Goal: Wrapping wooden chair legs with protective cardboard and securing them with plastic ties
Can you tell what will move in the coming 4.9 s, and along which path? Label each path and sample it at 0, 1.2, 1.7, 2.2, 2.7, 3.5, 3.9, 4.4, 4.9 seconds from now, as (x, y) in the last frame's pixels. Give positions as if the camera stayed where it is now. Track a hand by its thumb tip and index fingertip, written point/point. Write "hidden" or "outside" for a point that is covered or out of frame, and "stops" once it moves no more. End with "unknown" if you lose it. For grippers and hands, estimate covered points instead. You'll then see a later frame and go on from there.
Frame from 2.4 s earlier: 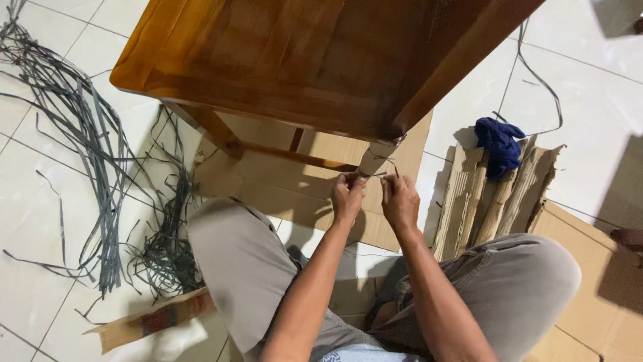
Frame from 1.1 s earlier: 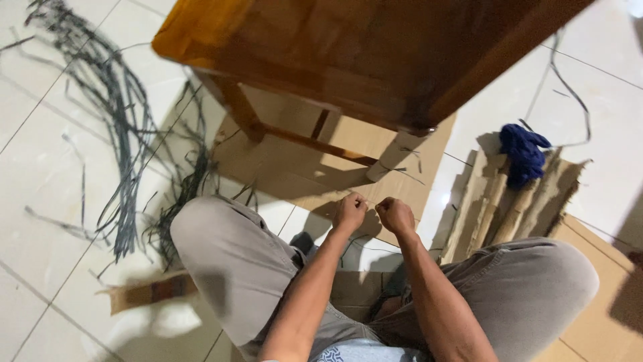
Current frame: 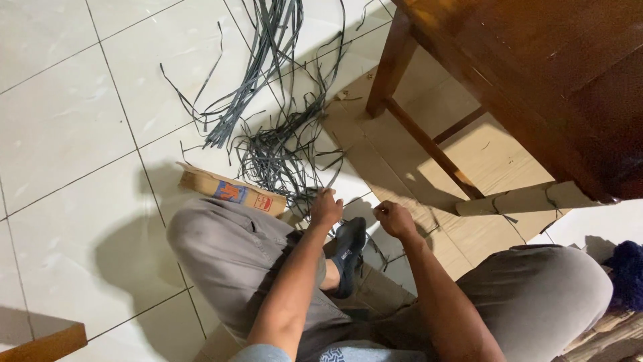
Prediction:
black plastic tie: hidden hidden hidden (306, 191) (339, 174) (408, 205) (458, 228) (474, 225) (456, 222)
left hand: (341, 200)/(335, 194) (377, 167)/(374, 162) (347, 197)/(353, 198) (308, 192)/(304, 189) (335, 164)/(333, 160) (407, 212)/(406, 211) (445, 232)/(446, 227) (444, 216)/(446, 209) (446, 209)/(445, 207)
right hand: (376, 214)/(377, 212) (389, 177)/(384, 183) (373, 201)/(380, 202) (369, 211)/(372, 209) (371, 209)/(370, 205) (417, 188)/(414, 192) (472, 233)/(474, 238) (500, 228)/(496, 231) (466, 229)/(468, 230)

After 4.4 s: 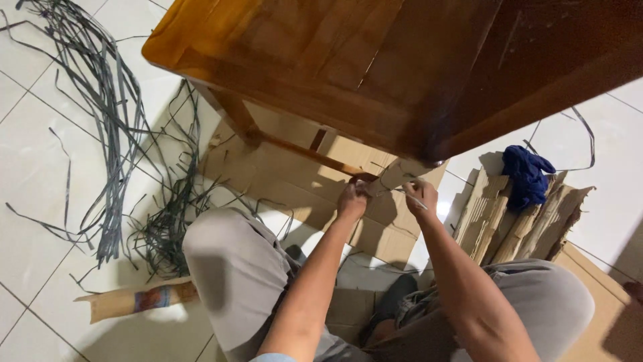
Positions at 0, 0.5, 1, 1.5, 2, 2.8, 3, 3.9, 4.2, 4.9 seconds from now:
black plastic tie: (387, 190) (374, 193) (377, 192) (380, 188) (382, 192) (377, 188) (379, 186) (375, 184) (378, 184) (380, 182)
left hand: (360, 196)/(359, 187) (357, 189)/(358, 186) (361, 196)/(357, 194) (381, 192)/(379, 192) (384, 193)/(382, 192) (371, 194)/(374, 192) (374, 195)/(375, 193) (374, 180)/(368, 184) (371, 183)/(375, 185) (377, 187)/(379, 189)
right hand: (406, 183)/(405, 186) (385, 194)/(390, 192) (392, 190)/(393, 190) (384, 203)/(383, 203) (389, 199)/(387, 198) (382, 194)/(380, 190) (385, 193)/(380, 186) (380, 189)/(378, 189) (383, 188)/(381, 189) (385, 192)/(385, 184)

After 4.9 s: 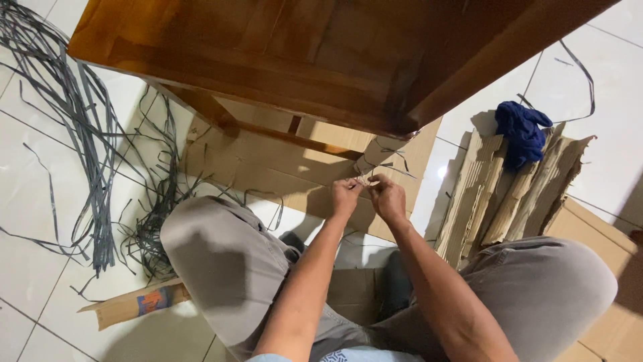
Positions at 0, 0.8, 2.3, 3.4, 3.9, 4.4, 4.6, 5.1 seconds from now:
left hand: (363, 186)/(365, 188) (347, 185)/(344, 185) (362, 197)/(365, 192) (365, 173)/(363, 178) (364, 177)/(366, 180) stops
right hand: (370, 191)/(369, 182) (385, 173)/(388, 175) (369, 181)/(368, 176) (369, 180)/(370, 179) (369, 180)/(373, 178) (370, 182)/(369, 179) stops

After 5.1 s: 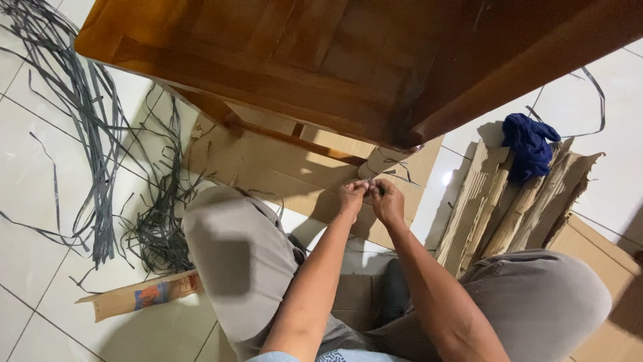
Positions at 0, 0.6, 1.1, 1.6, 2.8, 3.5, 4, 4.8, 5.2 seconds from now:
varnished wooden chair: (327, 62) (327, 62) (327, 62) (342, 70) (306, 37) (330, 76) (308, 119) stops
black plastic tie: (369, 183) (369, 184) (364, 188) (426, 143) stops
corrugated cardboard strip: (470, 204) (470, 204) (470, 204) (470, 204) (470, 204) (470, 204) (470, 204) (470, 204) (487, 228)
left hand: (367, 184)/(367, 183) (357, 182)/(358, 183) (337, 179)/(338, 180) (139, 123)/(147, 114) (117, 101)/(141, 87) (216, 189)/(207, 157) (285, 199)/(253, 191) (395, 237)/(394, 232) (392, 240)/(391, 235)
right hand: (371, 188)/(370, 185) (377, 190)/(383, 188) (404, 186)/(410, 181) (404, 193)/(482, 163) (523, 16)/outside (574, 6)/outside (469, 154)/(462, 154) (456, 251)/(467, 249) (470, 247)/(470, 251)

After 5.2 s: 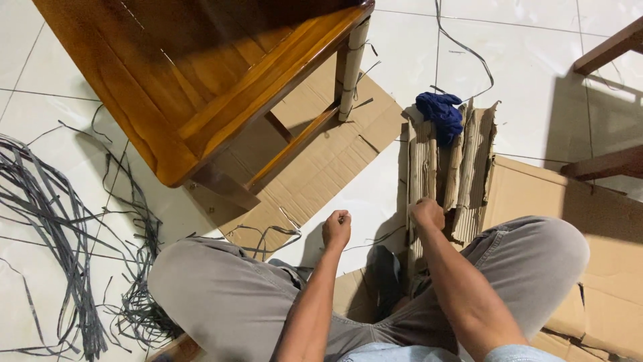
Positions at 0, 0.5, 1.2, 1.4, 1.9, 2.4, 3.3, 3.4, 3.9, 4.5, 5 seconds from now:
corrugated cardboard strip: (421, 181) (426, 178) (411, 183) (409, 179) (401, 142) stops
rolled cardboard strip: (453, 174) (453, 174) (453, 174) (453, 174) (449, 171) (431, 167) (343, 161) (336, 158) (321, 157) (305, 136) (298, 131)
left hand: (349, 215)/(348, 212) (348, 213)/(348, 209) (382, 222)/(377, 210) (378, 231)/(376, 219) (371, 230)/(367, 224) (367, 229)/(365, 224) (340, 183)/(333, 170) (334, 183)/(328, 168) (313, 170)/(315, 166) (301, 152)/(302, 152) (289, 143)/(291, 142)
right hand: (415, 202)/(418, 207) (434, 177)/(435, 176) (407, 187)/(413, 182) (405, 188)/(413, 182) (425, 191)/(429, 186) (422, 190)/(425, 188) (344, 195)/(341, 184) (338, 194)/(335, 183) (343, 148)/(346, 150) (322, 128)/(327, 131) (316, 124)/(319, 127)

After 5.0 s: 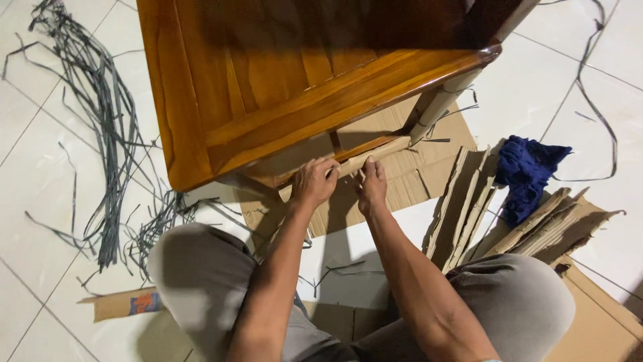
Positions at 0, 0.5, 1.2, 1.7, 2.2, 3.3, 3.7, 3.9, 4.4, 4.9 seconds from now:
rolled cardboard strip: (348, 166) (344, 160) (345, 161) (348, 163) hidden (357, 156) stops
black plastic tie: hidden hidden hidden hidden hidden hidden hidden (226, 255) (215, 239) (220, 237)
left hand: (334, 171)/(337, 170) (328, 159)/(330, 155) (333, 174)/(324, 163) (337, 169)/(329, 167) (339, 174)/(331, 174) (274, 216)/(272, 214) (234, 253)/(224, 255) (228, 254)/(229, 251) (218, 233)/(217, 231) (220, 232)/(221, 233)
right hand: (370, 156)/(372, 157) (367, 152)/(379, 152) (373, 146)/(380, 148) (366, 150)/(371, 156) (371, 153)/(369, 156) (320, 195)/(318, 203) (303, 225)/(309, 227) (300, 228)/(308, 230) (287, 234)/(294, 236) (284, 226)/(290, 228)

